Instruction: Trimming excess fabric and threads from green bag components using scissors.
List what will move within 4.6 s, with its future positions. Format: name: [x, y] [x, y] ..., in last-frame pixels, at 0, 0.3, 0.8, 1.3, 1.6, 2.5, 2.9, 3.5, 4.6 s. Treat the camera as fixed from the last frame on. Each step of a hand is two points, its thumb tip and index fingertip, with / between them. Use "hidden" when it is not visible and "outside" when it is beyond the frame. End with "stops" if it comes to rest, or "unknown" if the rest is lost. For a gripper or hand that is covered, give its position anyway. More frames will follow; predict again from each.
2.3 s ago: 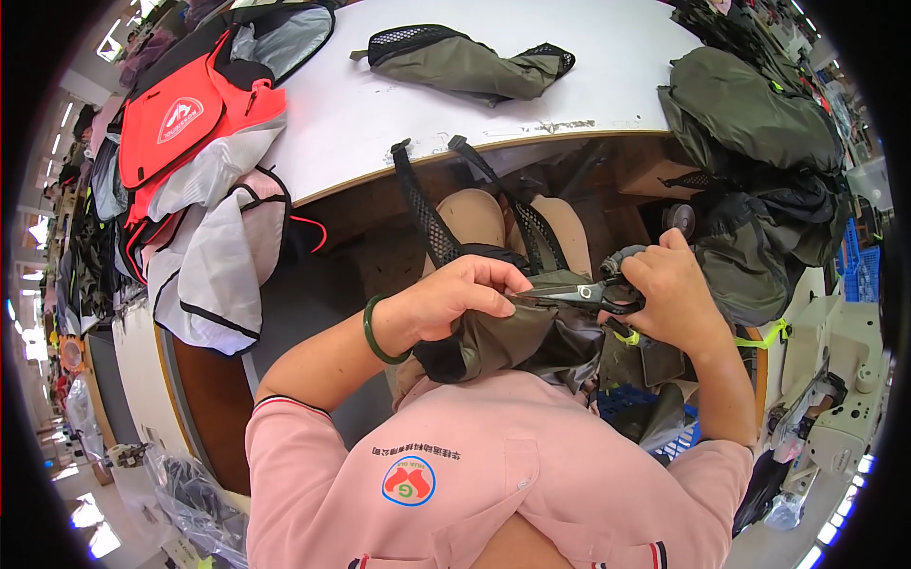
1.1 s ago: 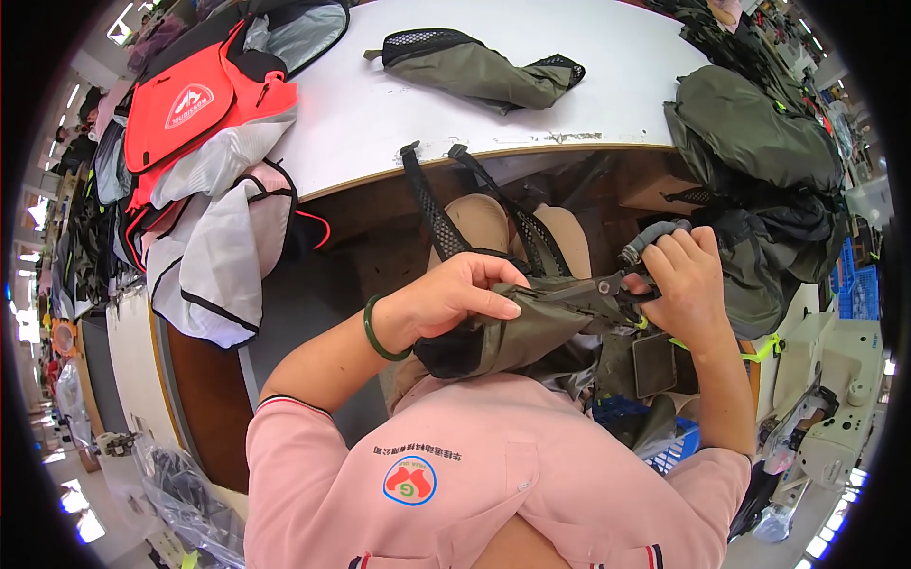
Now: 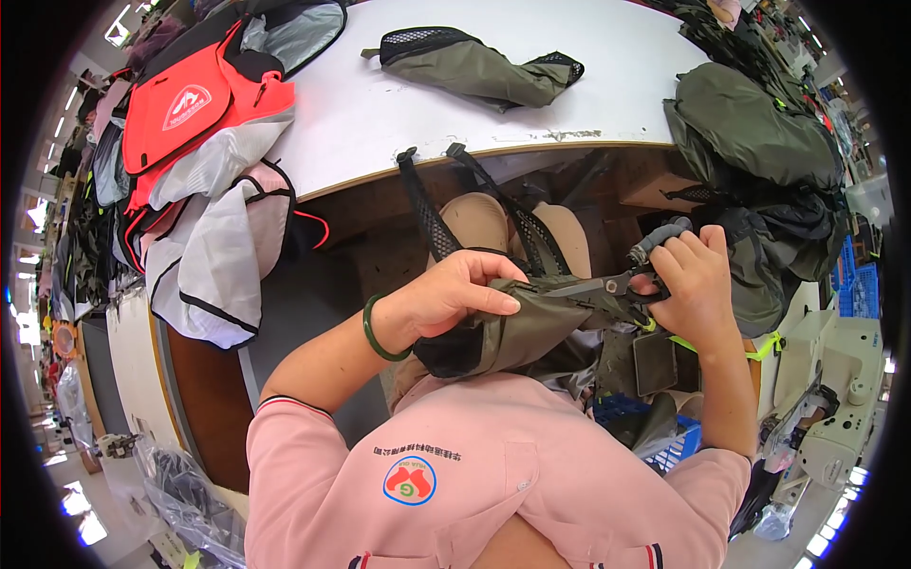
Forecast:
large scissors with wrapped handles: [618, 284] [614, 283] [609, 279] [603, 303] [610, 307] [681, 326] [712, 334] [634, 302] [651, 293]
green bag piece with black mesh straps: [521, 324] [522, 322] [522, 320] [528, 289] [527, 290] hidden hidden hidden hidden
green and black bag piece with mesh: [474, 68] [474, 68] [474, 68] [474, 68] [474, 68] [477, 67] [554, 216] [545, 283] [554, 288]
left hand: [512, 308]/[524, 289] [519, 305]/[529, 285] [519, 305]/[531, 285] [509, 307]/[512, 310] [504, 323]/[501, 326] [504, 66]/[494, 55] [559, 274]/[573, 260] [536, 321]/[539, 309] [479, 290]/[473, 261]
right hand: [644, 280]/[664, 272] [648, 276]/[660, 268] [640, 269]/[656, 264] [579, 329]/[594, 306] [588, 326]/[596, 301] unknown

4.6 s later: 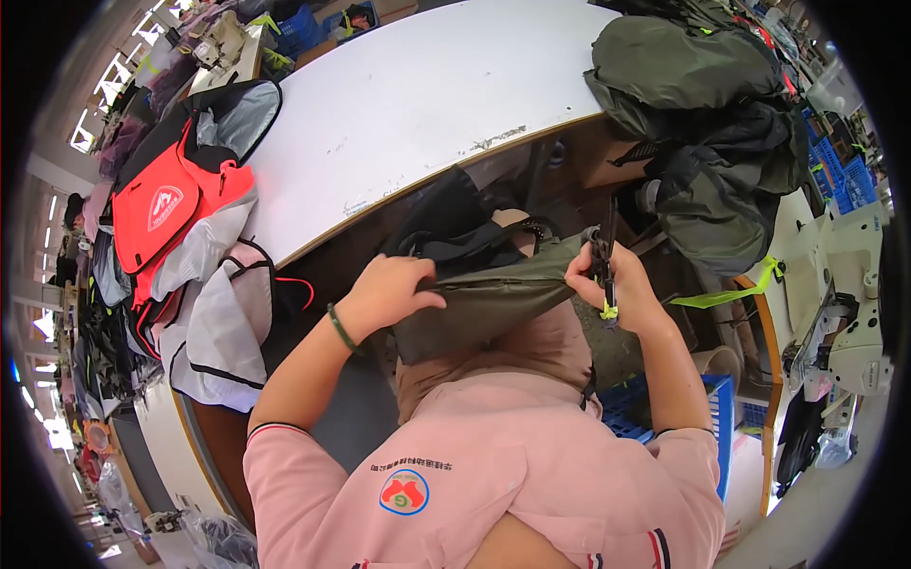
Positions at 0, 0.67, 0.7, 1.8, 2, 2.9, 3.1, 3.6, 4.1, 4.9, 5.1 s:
large scissors with wrapped handles: [604, 262] [590, 276] [585, 277] [615, 275] [613, 274] [594, 272] [588, 281] [590, 288] [574, 302] stops
green and black bag piece with mesh: [484, 284] [472, 293] [472, 293] [463, 295] [462, 295] [469, 296] [462, 294] [453, 309] [446, 310] stops
left hand: [442, 307]/[430, 283] [522, 310]/[520, 302] [523, 309]/[522, 303] [517, 306]/[546, 293] [516, 307]/[546, 295] [528, 315]/[546, 306] [514, 327]/[509, 311] [511, 336]/[495, 322] [515, 334]/[504, 322] stops
right hand: [573, 284]/[585, 272] [561, 303]/[572, 286] [558, 303]/[568, 286] [641, 277]/[648, 251] [637, 272]/[646, 248] [575, 318]/[590, 284] [562, 328]/[569, 302] [565, 330]/[575, 308] [599, 316]/[609, 283] [599, 313]/[614, 282] [600, 316]/[617, 286]

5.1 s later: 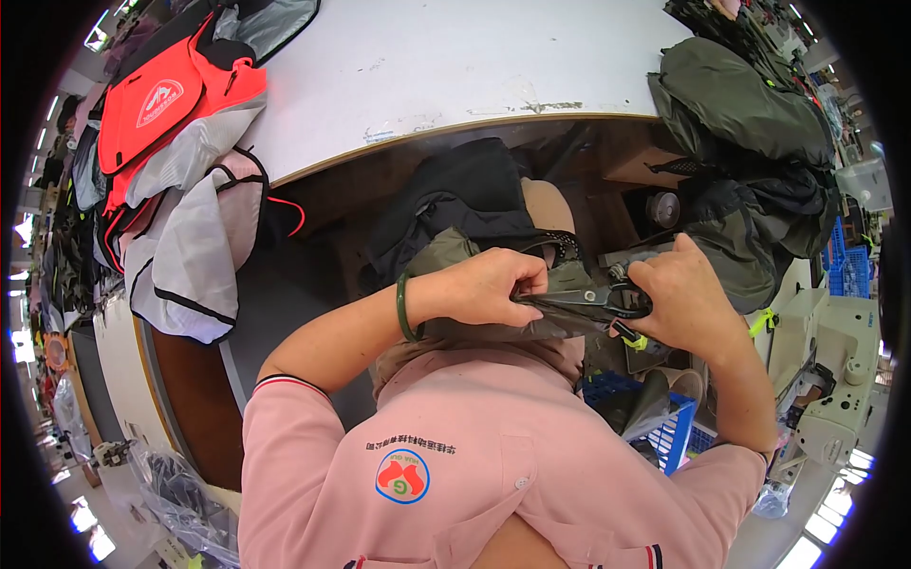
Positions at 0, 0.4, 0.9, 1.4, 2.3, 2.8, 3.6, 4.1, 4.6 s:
large scissors with wrapped handles: [598, 297] [640, 299] [637, 300] [648, 290] [652, 340] [634, 347] [611, 327] [616, 328] [630, 321]
green and black bag piece with mesh: [484, 277] [486, 275] [489, 273] [498, 262] [517, 284] [520, 284] [500, 284] [500, 284] [505, 274]
left hand: [538, 320]/[527, 302] [529, 316]/[534, 304] [534, 312]/[542, 301] [536, 316]/[543, 304] [506, 345]/[519, 357] [511, 345]/[523, 357] [464, 293]/[461, 285] [477, 298]/[482, 292] [470, 322]/[466, 324]
right hand: [625, 320]/[650, 296] [643, 338]/[673, 308] [650, 327]/[677, 290] [625, 326]/[658, 295] [614, 361]/[642, 337] [651, 351]/[672, 333] [602, 353]/[606, 334] [603, 350]/[613, 336] [615, 340]/[627, 329]

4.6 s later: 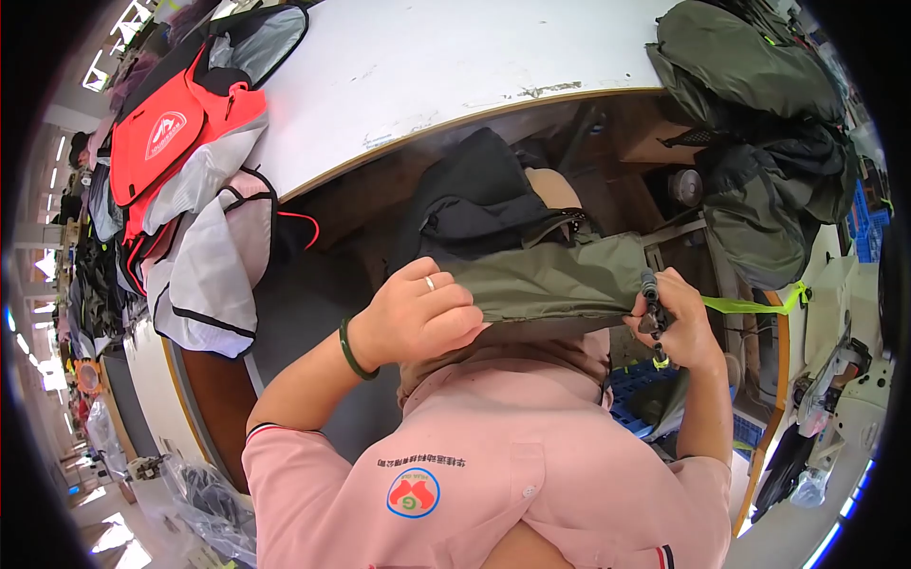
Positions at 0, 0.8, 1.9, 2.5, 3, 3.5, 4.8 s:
large scissors with wrapped handles: [652, 304] [591, 317] [588, 313] [599, 302] [596, 307] [594, 307] [582, 260]
left hand: [479, 317]/[473, 320] [474, 330]/[480, 335] [492, 325]/[487, 328] [491, 308]/[513, 305] [489, 313]/[515, 308] [488, 313]/[514, 307] [493, 311]/[508, 292]
right hand: [638, 326]/[649, 314] [610, 335]/[635, 301] [609, 334]/[631, 306] [615, 328]/[638, 290] [612, 335]/[633, 299] [603, 334]/[631, 298] [548, 306]/[559, 286]

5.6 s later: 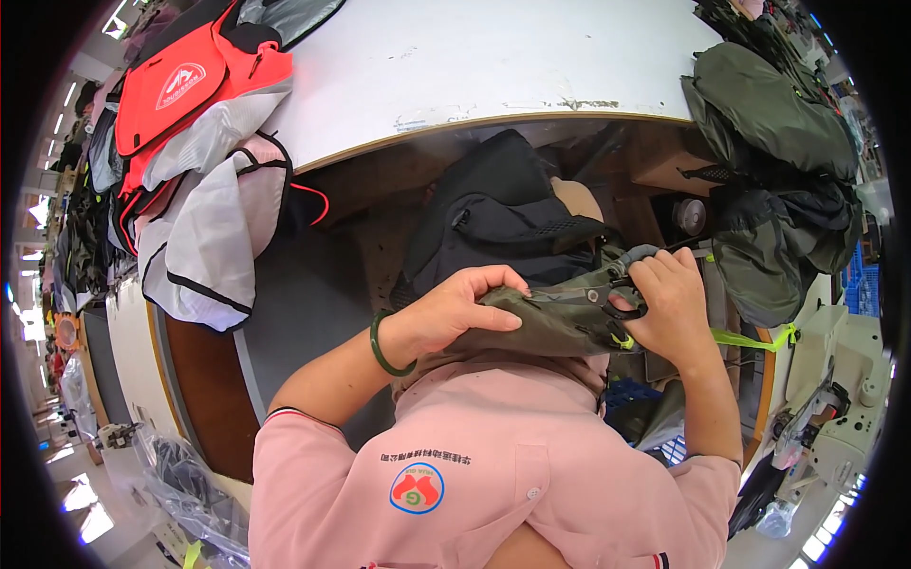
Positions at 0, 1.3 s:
large scissors with wrapped handles: [599, 294] [606, 312]
left hand: [519, 325]/[528, 300] [483, 315]/[482, 333]
right hand: [625, 301]/[640, 285] [584, 332]/[597, 315]

